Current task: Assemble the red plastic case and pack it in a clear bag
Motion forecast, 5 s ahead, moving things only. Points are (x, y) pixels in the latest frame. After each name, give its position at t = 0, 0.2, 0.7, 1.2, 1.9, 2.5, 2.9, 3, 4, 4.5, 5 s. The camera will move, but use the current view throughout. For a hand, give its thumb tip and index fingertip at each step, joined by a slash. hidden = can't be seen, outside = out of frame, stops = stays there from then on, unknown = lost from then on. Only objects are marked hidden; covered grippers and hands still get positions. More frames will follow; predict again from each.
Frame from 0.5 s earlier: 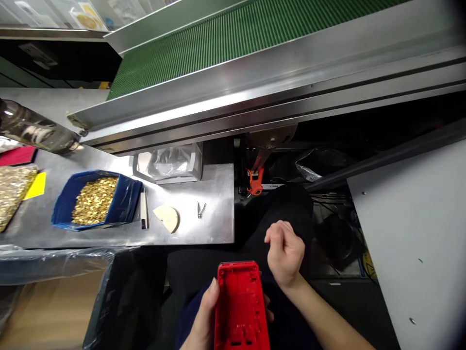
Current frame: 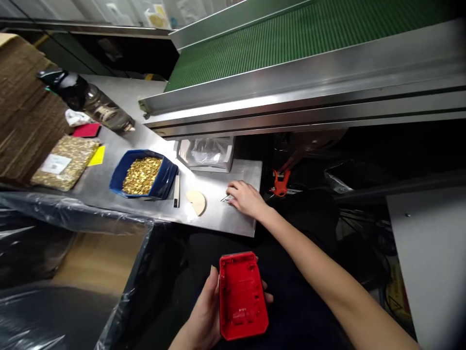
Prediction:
red and black plastic case: (242, 296) (243, 290) (249, 283) (251, 283) (250, 285) (251, 289) (250, 289) (251, 288) (250, 292) (244, 303) (242, 294)
small metal nail clippers: (226, 198) (235, 206) (247, 257) (248, 259) (259, 222) (244, 259) (242, 259) (243, 258) (242, 262) (230, 199) (229, 199)
left hand: (217, 265)/(256, 267) (222, 279)/(249, 266) (243, 273)/(254, 256) (252, 276)/(259, 261) (239, 274)/(252, 268) (244, 276)/(250, 248) (245, 274)/(253, 251) (245, 274)/(254, 252) (249, 278)/(255, 253) (238, 326)/(253, 262) (236, 318)/(252, 257)
right hand: (229, 201)/(225, 196) (235, 208)/(235, 203) (253, 263)/(247, 256) (253, 264)/(245, 255) (260, 230)/(258, 223) (255, 267)/(249, 259) (255, 265)/(248, 259) (255, 264)/(247, 258) (255, 265)/(249, 262) (232, 203)/(234, 199) (263, 242)/(258, 241)

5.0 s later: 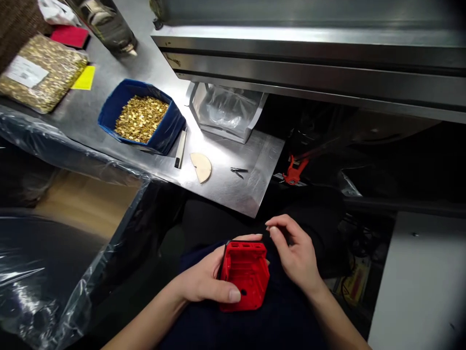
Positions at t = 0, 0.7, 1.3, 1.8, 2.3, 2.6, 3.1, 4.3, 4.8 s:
red and black plastic case: (244, 276) (255, 279) (250, 276) (250, 276) (243, 252) (246, 239) (248, 247) (248, 253) (244, 248)
left hand: (238, 303)/(257, 239) (251, 298)/(264, 267) (248, 284)/(263, 265) (248, 281)/(263, 264) (230, 234)/(248, 223) (236, 223)/(240, 205) (241, 210)/(239, 196) (245, 224)/(259, 228) (239, 218)/(251, 222)
right hand: (272, 227)/(266, 225) (270, 233)/(261, 244) (272, 228)/(264, 241) (275, 226)/(256, 224) (274, 229)/(262, 224) (254, 264)/(246, 263) (249, 279)/(246, 275) (244, 256)/(242, 262) (243, 273)/(243, 264)

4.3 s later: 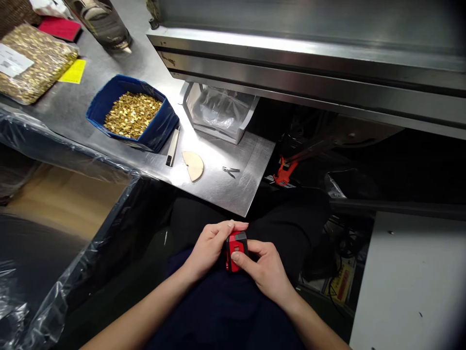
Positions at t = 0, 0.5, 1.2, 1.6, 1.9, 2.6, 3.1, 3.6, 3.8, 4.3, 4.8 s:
red and black plastic case: (237, 250) (233, 246) (238, 236) (233, 234) (235, 229) (240, 227) (220, 232) (192, 226) (197, 230) (189, 226) (217, 268)
beige fan-shaped pad: (194, 165) (194, 165) (194, 165) (194, 165) (194, 165) (194, 165) (194, 165) (194, 165) (187, 160) (236, 205) (240, 281)
left hand: (234, 221)/(248, 226) (229, 216)/(240, 221) (236, 216)/(244, 221) (233, 212)/(241, 209) (232, 207)/(239, 197) (248, 250)/(244, 200) (198, 206)/(232, 206) (176, 211)/(200, 201) (182, 212)/(205, 205) (173, 210)/(198, 205) (210, 226)/(231, 233)
right hand: (232, 253)/(230, 259) (231, 270)/(231, 261) (234, 246)/(232, 249) (234, 248)/(230, 226) (234, 242)/(232, 251) (246, 228)/(233, 235) (237, 228)/(227, 233) (200, 176)/(205, 176) (184, 170)/(196, 157) (229, 205)/(230, 201) (244, 289)/(244, 285)

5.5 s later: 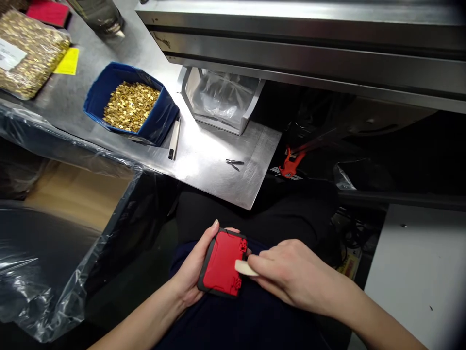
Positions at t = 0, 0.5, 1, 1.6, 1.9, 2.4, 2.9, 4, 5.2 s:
red and black plastic case: (223, 262) (227, 261) (226, 261) (226, 261) (226, 263) (222, 260) (225, 259) (222, 261) (183, 199)
beige fan-shaped pad: (246, 268) (236, 263) (239, 264) (246, 257) (245, 261) (240, 255) (230, 270) (222, 265) (184, 161)
left hand: (223, 221)/(241, 232) (225, 221)/(240, 234) (224, 222)/(238, 233) (223, 223)/(237, 233) (222, 224)/(237, 233) (218, 222)/(234, 231) (221, 220)/(237, 231) (222, 221)/(239, 237) (168, 180)/(178, 176)
right hand: (248, 277)/(254, 280) (247, 274)/(255, 278) (250, 270)/(258, 272) (247, 269)/(256, 272) (245, 268)/(257, 272) (246, 268)/(256, 271) (239, 269)/(250, 270) (230, 281)/(242, 277) (293, 164)/(283, 154)

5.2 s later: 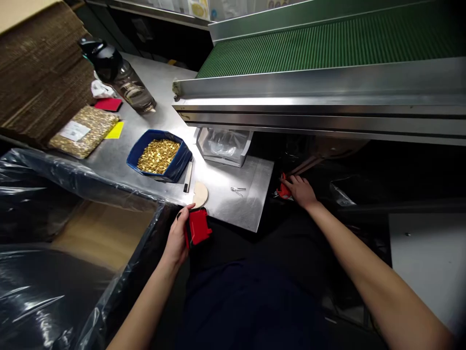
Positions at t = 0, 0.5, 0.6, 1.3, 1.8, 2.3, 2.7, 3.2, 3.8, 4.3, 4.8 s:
red and black plastic case: (198, 227) (233, 246) (236, 245) (271, 258) (270, 243) (281, 213) (269, 201) (267, 189) (274, 192) stops
orange air blow gun: (285, 188) (270, 268) (263, 266) (296, 244) (294, 202) (282, 185) (287, 184) stops
left hand: (188, 209)/(195, 205) (235, 256)/(227, 240) (234, 260)/(226, 239) (230, 287)/(241, 233) (218, 229)/(221, 219) (240, 207)/(236, 204) (234, 202)/(230, 198) (229, 202)/(223, 194) (229, 136)/(225, 137) (228, 139)/(223, 142) (226, 145)/(223, 158)
right hand: (291, 187)/(281, 179) (282, 264)/(275, 254) (275, 272)/(274, 263) (292, 254)/(302, 248) (291, 199)/(283, 193) (285, 186)/(279, 176) (292, 192)/(293, 181) (306, 192)/(304, 192) (312, 202)/(308, 201) (310, 202)/(306, 201) (302, 196)/(295, 195)

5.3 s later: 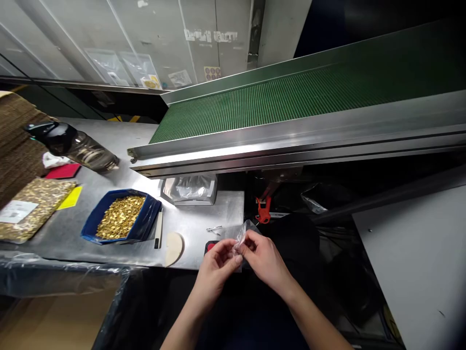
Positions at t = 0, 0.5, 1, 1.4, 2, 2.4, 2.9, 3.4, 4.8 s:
red and black plastic case: (211, 249) (211, 249) (211, 249) (211, 249) (210, 272) outside (217, 302) (220, 294) (194, 343)
small clear plastic bag: (244, 240) (247, 268) (235, 265) (224, 326) (204, 312) (218, 289) (221, 263) (227, 267) (218, 313)
left hand: (240, 253)/(240, 244) (246, 261)/(236, 265) (226, 258)/(219, 257) (217, 331)/(205, 337) (186, 307)/(180, 348) (203, 290)/(194, 327) (210, 285)/(209, 295) (220, 281)/(221, 287) (183, 319)/(185, 340)
right hand: (238, 244)/(241, 252) (241, 267)/(248, 269) (253, 271)/(264, 278) (236, 314)/(233, 293) (232, 270)/(232, 268) (239, 346)/(242, 347) (244, 293)/(247, 299) (233, 302)/(238, 299) (263, 321)/(249, 339)

